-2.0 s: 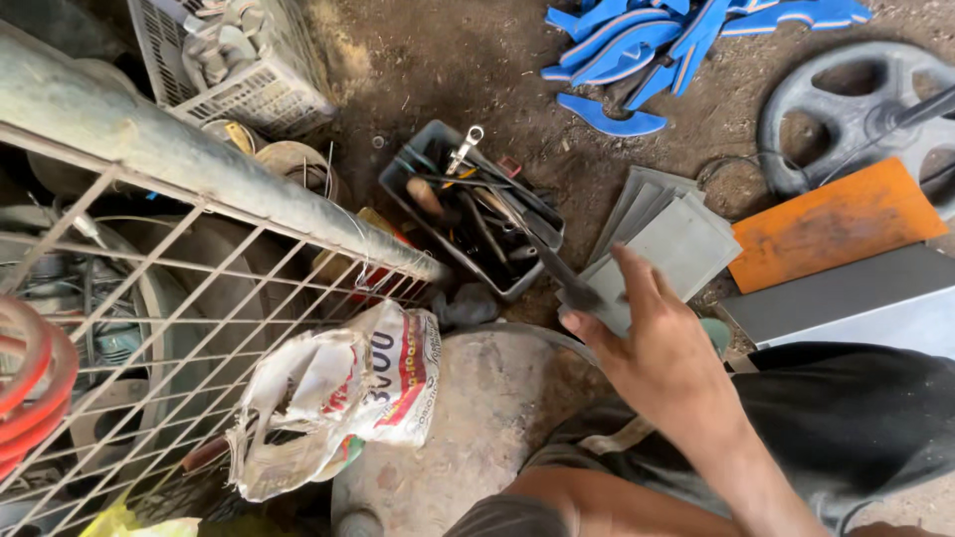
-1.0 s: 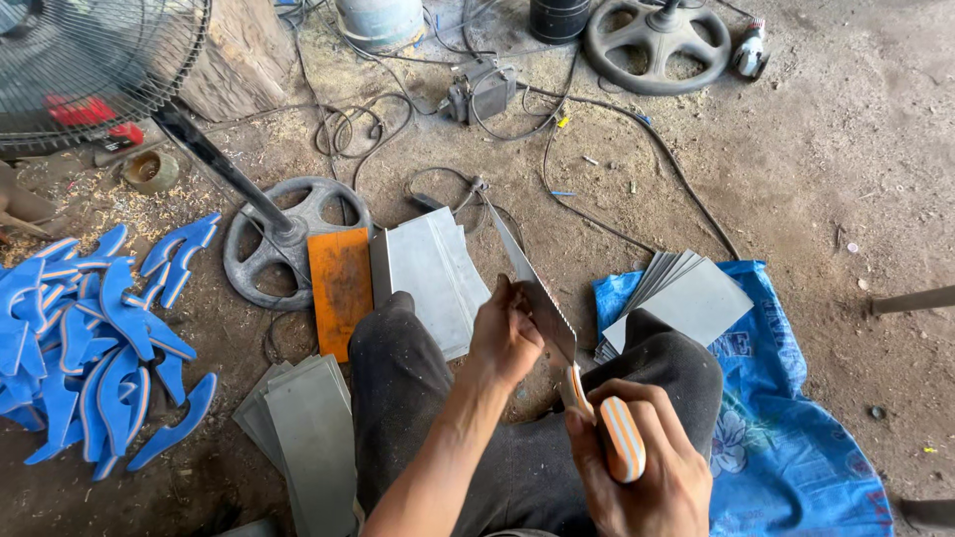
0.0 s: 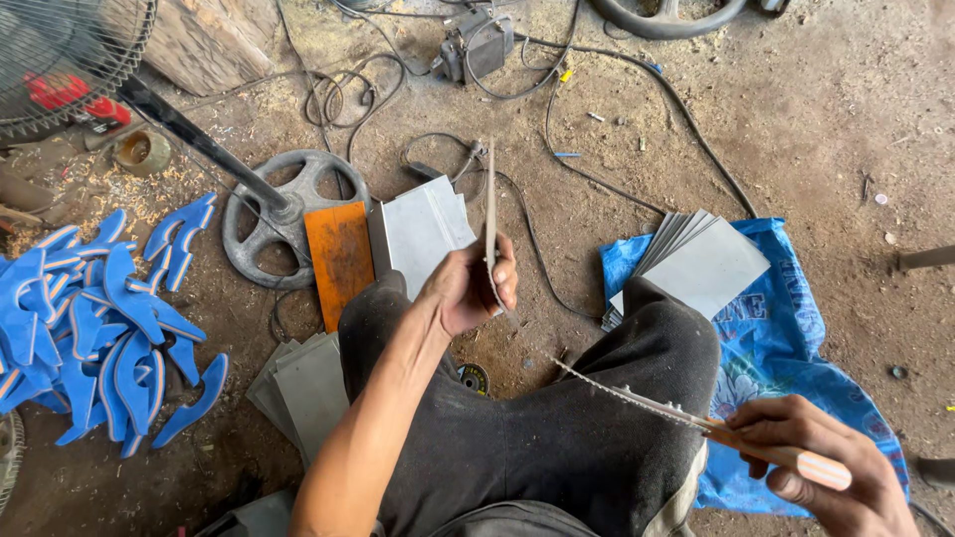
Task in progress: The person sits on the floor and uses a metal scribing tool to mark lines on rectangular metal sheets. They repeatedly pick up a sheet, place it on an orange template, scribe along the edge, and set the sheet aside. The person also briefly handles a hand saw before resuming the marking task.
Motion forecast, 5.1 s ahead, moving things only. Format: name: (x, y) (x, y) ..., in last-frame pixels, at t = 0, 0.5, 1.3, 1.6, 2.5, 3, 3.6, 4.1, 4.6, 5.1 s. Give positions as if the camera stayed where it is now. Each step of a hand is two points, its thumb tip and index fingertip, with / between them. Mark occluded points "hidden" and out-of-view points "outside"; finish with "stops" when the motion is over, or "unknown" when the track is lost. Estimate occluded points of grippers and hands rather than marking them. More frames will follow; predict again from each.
hand saw with striped orange handle: (634, 400) (546, 331) (547, 307) (545, 300) (729, 197) outside outside hidden hidden hidden
left hand: (489, 233)/(500, 249) (454, 199)/(503, 198) (484, 145)/(487, 180) (469, 145)/(486, 179) (652, 198)/(662, 181) (892, 193)/(853, 172) (457, 310)/(461, 305) (409, 454)/(345, 416) (361, 378)/(360, 385) (345, 265)/(316, 266)
right hand: (754, 469)/(737, 440) (557, 462)/(600, 432) (634, 487)/(588, 389) (617, 478)/(575, 384) (745, 312)/(753, 225) outside outside (692, 447)/(666, 450) (681, 273)/(670, 284) (377, 271)/(406, 263)

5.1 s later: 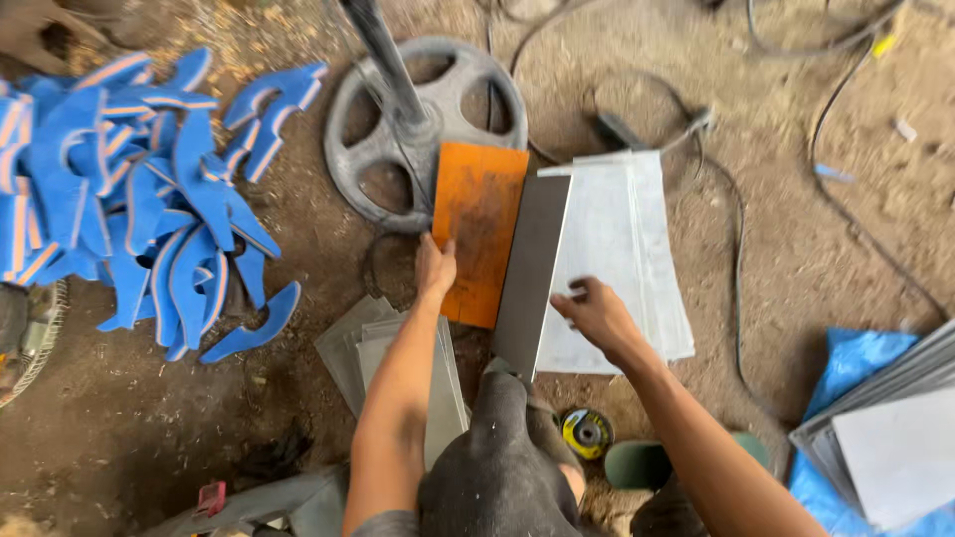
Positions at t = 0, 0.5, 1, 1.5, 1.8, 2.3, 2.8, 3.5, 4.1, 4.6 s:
orange rectangular template: (477, 231) (447, 214) (583, 175) (438, 232) (463, 225) (677, 352) outside outside outside outside
gray rectangular metal sheet: (533, 272) (562, 236) (634, 275) (516, 240) (563, 218) (802, 495) outside (819, 484) (811, 484) (797, 473)
left hand: (461, 219)/(423, 204) (415, 211)/(416, 195) (509, 139)/(492, 119) (376, 232)/(368, 244) (402, 225)/(406, 229) (614, 242)/(612, 198) (642, 450)/(593, 388) (587, 518)/(557, 447) (586, 506)/(551, 439) (574, 505)/(539, 437)
right hand: (525, 273)/(554, 263) (571, 254)/(570, 251) (650, 206)/(632, 185) (431, 311)/(448, 296) (411, 290)/(417, 275) outside/(931, 283) outside/(911, 525) outside outside outside

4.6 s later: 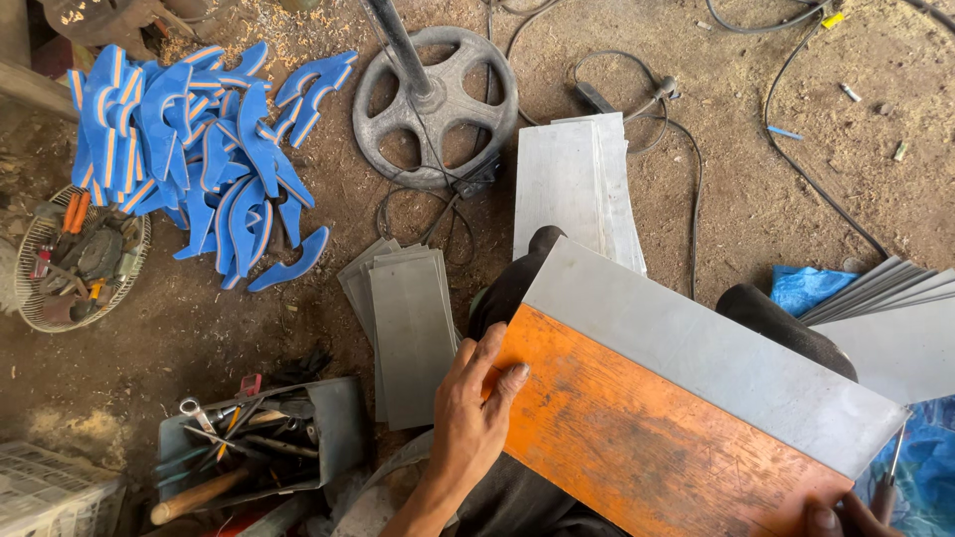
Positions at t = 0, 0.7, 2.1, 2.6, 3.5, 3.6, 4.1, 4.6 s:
orange rectangular template: (664, 440) (662, 438) (523, 411) (526, 413) (634, 446) (644, 438) (645, 436) (626, 444)
gray rectangular metal sheet: (709, 352) (710, 357) (556, 321) (557, 322) (677, 353) (683, 350) (690, 350) (661, 340)
scribing tool with dark handle: (888, 480) hidden (759, 481) (761, 483) (844, 489) (851, 481) (856, 483) (847, 480)
left hand: (524, 369)/(504, 327) (516, 373)/(498, 333) (397, 339)/(386, 303) (405, 340)/(396, 305) (490, 367)/(477, 328) (499, 365)/(485, 326) (506, 363)/(491, 324) (559, 407)/(536, 347)

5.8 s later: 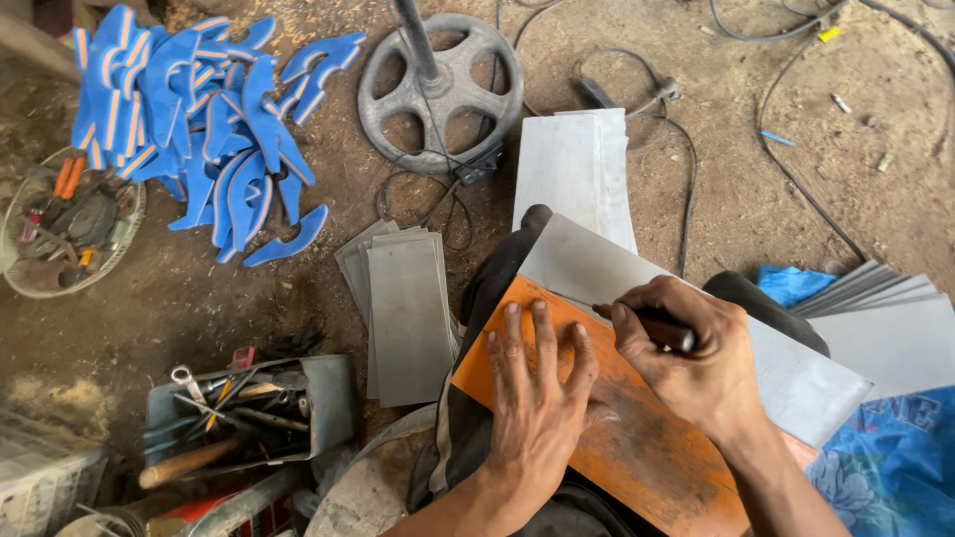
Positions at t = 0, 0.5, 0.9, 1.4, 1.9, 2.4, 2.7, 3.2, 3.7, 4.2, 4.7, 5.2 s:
orange rectangular template: (627, 425) (592, 410) (601, 412) (612, 494) (578, 446) (578, 446) (578, 446) (578, 446) (578, 446) (578, 446) (828, 399) (695, 420)
gray rectangular metal sheet: (746, 351) (658, 316) (687, 320) (641, 343) (397, 224) (401, 312) (394, 309) stops
gray rectangular metal sheet: (560, 167) (560, 167) (560, 167) (560, 167) (560, 167) (560, 167) (560, 167) (534, 178) (705, 159) (547, 297) (533, 285) (747, 279)
scribing tool with dark handle: (645, 324) (827, 480) (883, 509) (741, 316) (644, 192) (777, 285) (734, 302) (734, 327) (748, 275) (645, 388) outside (783, 472)
left hand: (616, 413)/(579, 330) (582, 414)/(543, 325) (579, 411)/(549, 324) (590, 449)/(571, 414) (394, 205)/(374, 188) (403, 271)/(372, 266) (534, 228)/(502, 214) (525, 202)/(521, 201) (620, 367)/(588, 316) (501, 236)/(500, 202) (457, 239)/(450, 211) (661, 361)/(627, 303)
right hand: (619, 318)/(624, 315) (802, 464)/(813, 462) (856, 484)/(860, 477) (730, 313)/(729, 290) (612, 200)/(607, 181) (776, 249)/(770, 237) (711, 341)/(717, 326) (697, 367)/(712, 346) (695, 248)/(712, 215) (631, 431)/(631, 393) (898, 478)/(914, 455) (735, 486)/(754, 485)

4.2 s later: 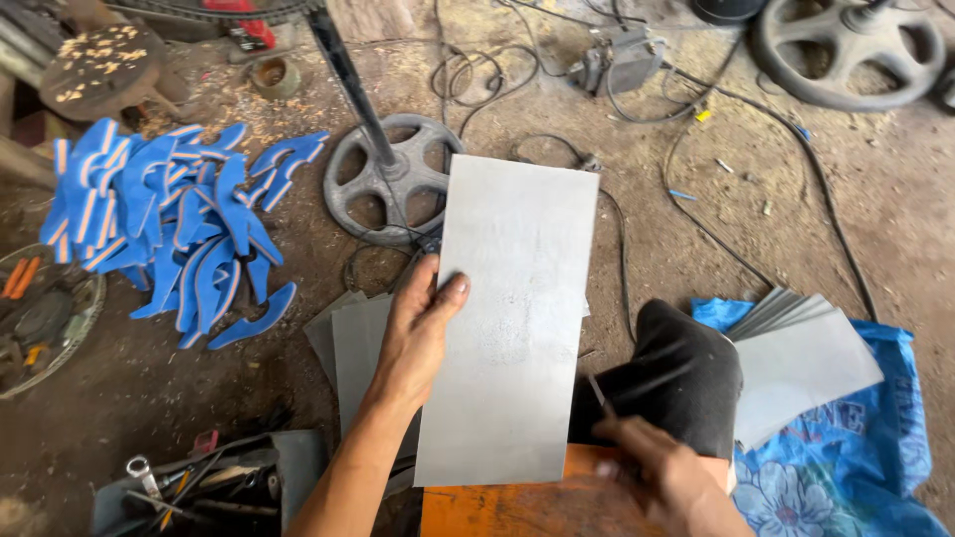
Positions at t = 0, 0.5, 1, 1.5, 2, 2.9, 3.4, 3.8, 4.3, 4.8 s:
orange rectangular template: (537, 504) (758, 394) (657, 434) (656, 428) (654, 421) (661, 424) (648, 419) (656, 423) (639, 392) (656, 416)
gray rectangular metal sheet: (507, 321) (496, 312) (676, 302) (683, 308) (680, 311) (687, 314) (676, 308) (689, 308) (664, 301) (682, 306)
scribing tool with dark handle: (612, 418) (899, 478) (751, 486) (772, 409) (774, 409) (769, 413) (754, 408) (841, 392) (768, 328) (789, 344)
left hand: (464, 285)/(461, 257) (425, 292)/(416, 270) (621, 387)/(584, 341) (619, 389)/(594, 343) (613, 389)/(595, 342) (621, 390)/(599, 344) (608, 386)/(590, 340) (615, 390)/(596, 344) (589, 387)/(575, 340) (604, 392)/(589, 345)
right hand: (606, 462)/(600, 425) (839, 466)/(847, 444) (712, 508)/(729, 505) (714, 434)/(742, 411) (710, 439)/(737, 418) (717, 444)/(742, 424) (706, 442)/(731, 421) (831, 381)/(832, 363) (746, 320)/(749, 303) (740, 322)/(746, 324)

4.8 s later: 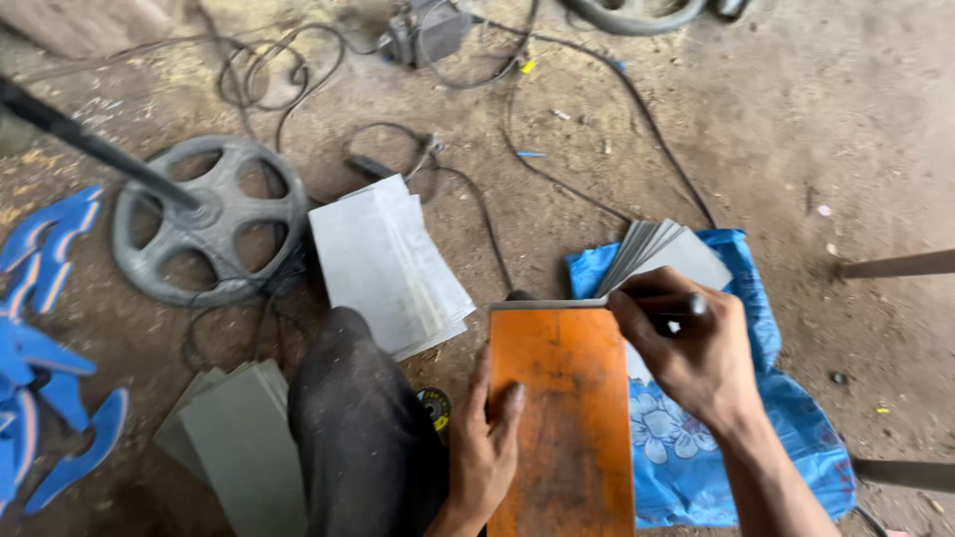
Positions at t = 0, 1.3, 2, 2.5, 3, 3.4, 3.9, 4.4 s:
orange rectangular template: (561, 421) (568, 425) (578, 391) (546, 309) (548, 430) (550, 431) (555, 430) (572, 420)
gray rectangular metal sheet: (552, 304) (552, 307) (673, 252) (565, 230) (540, 301) (543, 303) (549, 307) (565, 304)
scribing tool with dark handle: (657, 306) (642, 301) (737, 262) (727, 393) (627, 373) (632, 377) (641, 391) (657, 387)
left hand: (513, 394)/(485, 348) (525, 395)/(495, 350) (580, 337)/(579, 273) (432, 293)/(416, 273) (502, 371)/(458, 324) (504, 375)/(462, 327) (512, 375)/(470, 327) (526, 371)/(486, 327)
right hand: (610, 298)/(616, 296) (602, 299)/(610, 295) (664, 282)/(665, 261) (714, 373)/(700, 356) (605, 372)/(620, 339) (609, 381)/(621, 345) (618, 384)/(629, 352) (633, 381)/(645, 348)

